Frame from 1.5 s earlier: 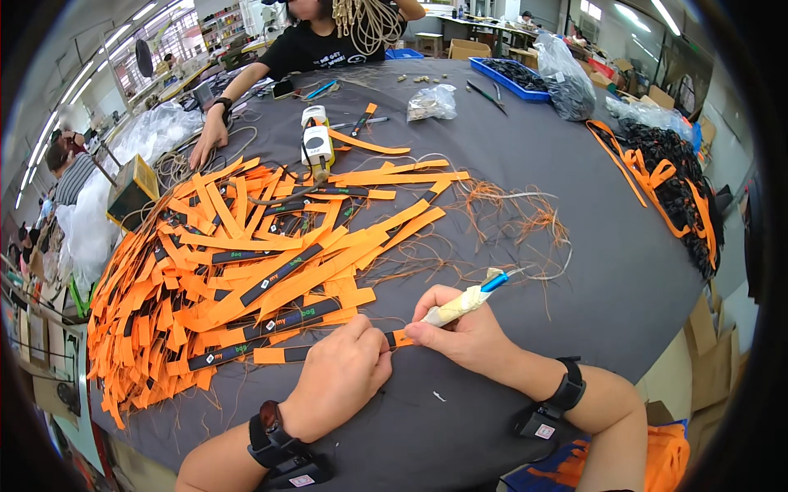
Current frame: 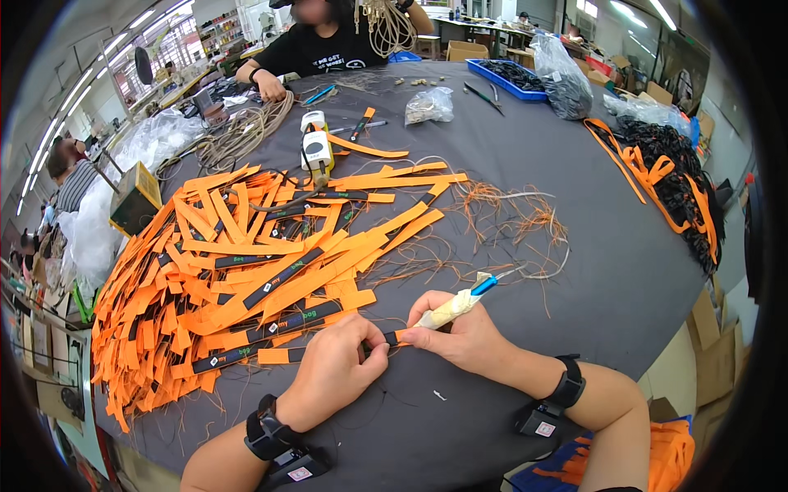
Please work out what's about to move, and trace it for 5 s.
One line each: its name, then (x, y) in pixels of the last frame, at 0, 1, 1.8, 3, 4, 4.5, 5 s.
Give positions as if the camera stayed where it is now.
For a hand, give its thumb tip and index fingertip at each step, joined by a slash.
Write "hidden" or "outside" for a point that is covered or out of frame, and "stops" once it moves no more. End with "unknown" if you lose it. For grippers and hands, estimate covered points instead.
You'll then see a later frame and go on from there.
tape-wrapped blue heat pen: (451, 309) (476, 278) (553, 227) (416, 401) (397, 332) (382, 353) (377, 363)
orange strap with black label: (363, 344) (335, 344) (279, 424) (311, 416) (378, 384) (388, 379) (387, 381)
left hand: (383, 351)/(375, 347) (338, 357)/(333, 341) (278, 441)/(272, 450) (302, 408)/(317, 390) (348, 418)/(329, 395) (328, 415)/(319, 410) (325, 414)/(318, 407)
right hand: (403, 336)/(414, 331) (439, 285)/(440, 293) (536, 205)/(528, 227) (373, 406)/(375, 386) (359, 340)/(365, 360) (335, 380)/(349, 382) (335, 389)/(346, 385)

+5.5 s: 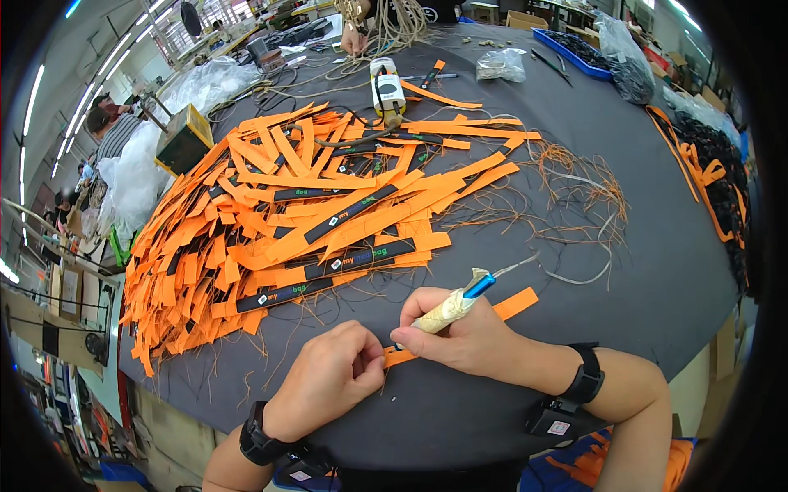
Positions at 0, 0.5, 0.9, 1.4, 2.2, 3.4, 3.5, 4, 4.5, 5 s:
tape-wrapped blue heat pen: (446, 311) (449, 311) (449, 313) (450, 313) (465, 295) (617, 173) (623, 194) (636, 253) (500, 274) (521, 265)
orange strap with black label: (446, 336) (446, 336) (447, 336) (448, 335) (459, 339) (234, 365) stops
orange strap with black label: hidden hidden hidden hidden hidden hidden hidden (450, 284) (472, 331) (478, 333)
left hand: (380, 365)/(373, 357) (379, 365)/(373, 357) (380, 363)/(372, 357) (382, 361)/(375, 357) (316, 313)/(320, 288) (339, 288)/(339, 256) (351, 250)/(347, 228) (405, 320)/(402, 294) (425, 365)/(430, 319) (430, 356)/(443, 318)
right hand: (397, 338)/(409, 337) (399, 337)/(411, 339) (399, 338)/(411, 340) (401, 342)/(409, 341) (418, 315)/(428, 326) (600, 137)/(588, 174) (604, 161)/(591, 196) (614, 226)/(600, 247) (457, 281)/(464, 295) (490, 261)/(492, 284)

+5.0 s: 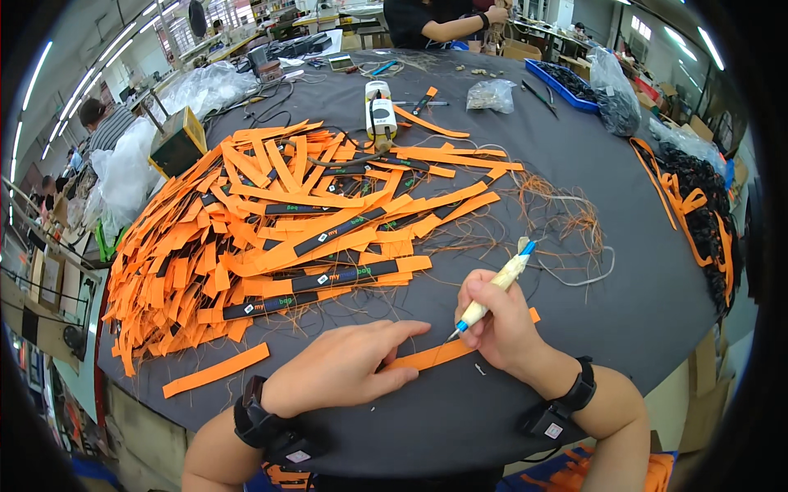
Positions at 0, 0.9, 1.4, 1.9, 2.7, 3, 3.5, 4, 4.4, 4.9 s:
tape-wrapped blue heat pen: (495, 288) (468, 314) (475, 310) (468, 318) (467, 318) (466, 317) (464, 322) (463, 326) (462, 326) (467, 318)
left hand: (408, 370)/(420, 335) (383, 367)/(378, 362) (400, 377)/(401, 358) (393, 365)/(386, 361) (389, 366)/(382, 359) (387, 363)/(382, 358) (384, 359)/(382, 355) (389, 361)/(386, 356) (390, 360)/(387, 355) (374, 343)/(377, 330)
right hand: (467, 284)/(468, 304) (419, 330)/(428, 336) (432, 321)/(435, 330) (422, 334)/(430, 338) (423, 335)/(429, 338) (420, 332)/(429, 338) (418, 341)/(425, 346) (416, 347)/(425, 350) (415, 348)/(424, 351) (420, 333)/(429, 339)

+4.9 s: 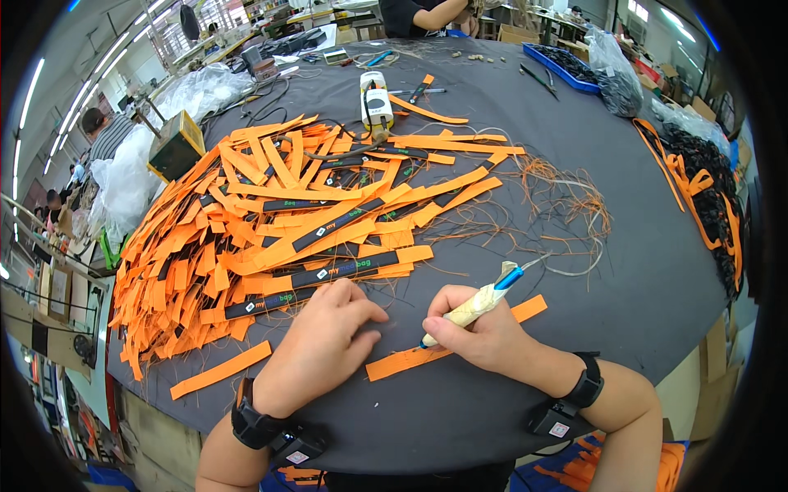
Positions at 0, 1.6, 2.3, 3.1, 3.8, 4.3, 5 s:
tape-wrapped blue heat pen: (472, 309) (466, 315) (475, 298) (510, 281) (513, 281) (479, 302) (471, 308)
orange strap with black label: (459, 343) (459, 342) (457, 342) (461, 340) (470, 356) (464, 333) (464, 334)
left hand: (376, 337)/(380, 324) (393, 352)/(388, 345) (346, 313)/(342, 300) (408, 385)/(403, 360) (417, 384)/(413, 368) (392, 333)/(397, 327) (393, 343)/(386, 339)
right hand: (423, 326)/(433, 331) (419, 334)/(429, 333) (433, 306)/(438, 316) (469, 276)/(466, 288) (470, 278)/(469, 287) (431, 309)/(439, 317) (419, 328)/(430, 324)

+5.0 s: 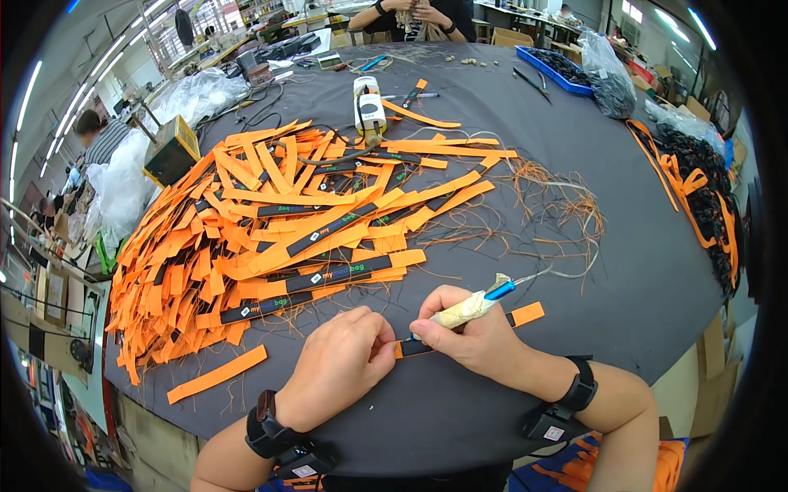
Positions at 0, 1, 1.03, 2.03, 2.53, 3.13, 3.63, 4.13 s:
tape-wrapped blue heat pen: (464, 311) (462, 312) (462, 312) (463, 313) (462, 314) (553, 221) (586, 201) (576, 204)
orange strap with black label: (458, 337) (456, 338) (456, 338) (457, 337) (458, 337) (447, 338) (464, 382) (217, 376)
left hand: (388, 347)/(380, 343) (391, 344)/(382, 339) (391, 344)/(382, 339) (387, 356)/(381, 348) (391, 354)/(384, 348) (395, 347)/(403, 315) (459, 396)/(465, 380) (191, 385)/(190, 363)
right hand: (413, 332)/(424, 327) (412, 333)/(422, 327) (412, 333)/(421, 328) (414, 333)/(426, 334) (416, 336)/(424, 334) (535, 200)/(522, 219) (576, 176)/(570, 190) (566, 178)/(558, 195)

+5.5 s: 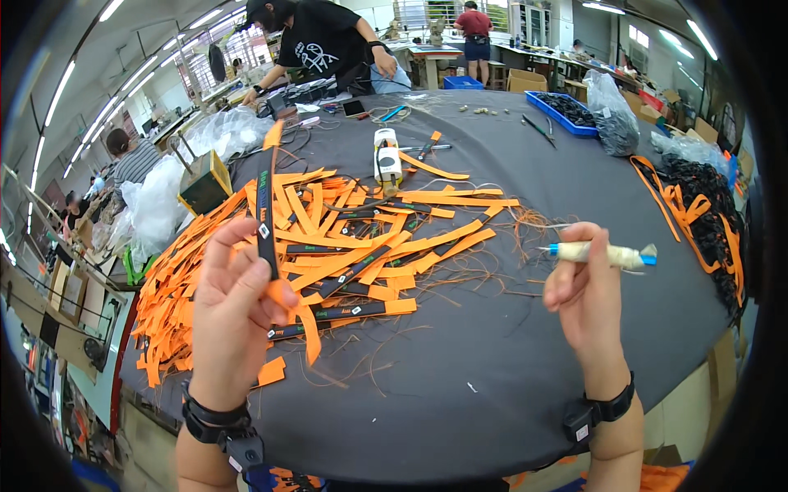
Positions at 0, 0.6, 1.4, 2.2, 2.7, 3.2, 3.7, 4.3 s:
tape-wrapped blue heat pen: (601, 253) (520, 318) (526, 339) (469, 309) (466, 317) (464, 319) (467, 315) (464, 321)
orange strap with black label: (266, 228) (451, 280) (456, 356) (459, 351) stops
left hand: (263, 260)/(264, 228) (441, 376)/(448, 326) (356, 344)/(366, 335) (405, 359)/(398, 355) stops
right hand: (600, 229)/(567, 247) (479, 322)/(490, 297) (515, 353)/(505, 336) (436, 313)/(443, 319) (432, 325)/(435, 328) (428, 326)/(435, 330) (430, 324)/(436, 330) (427, 333)/(434, 338)

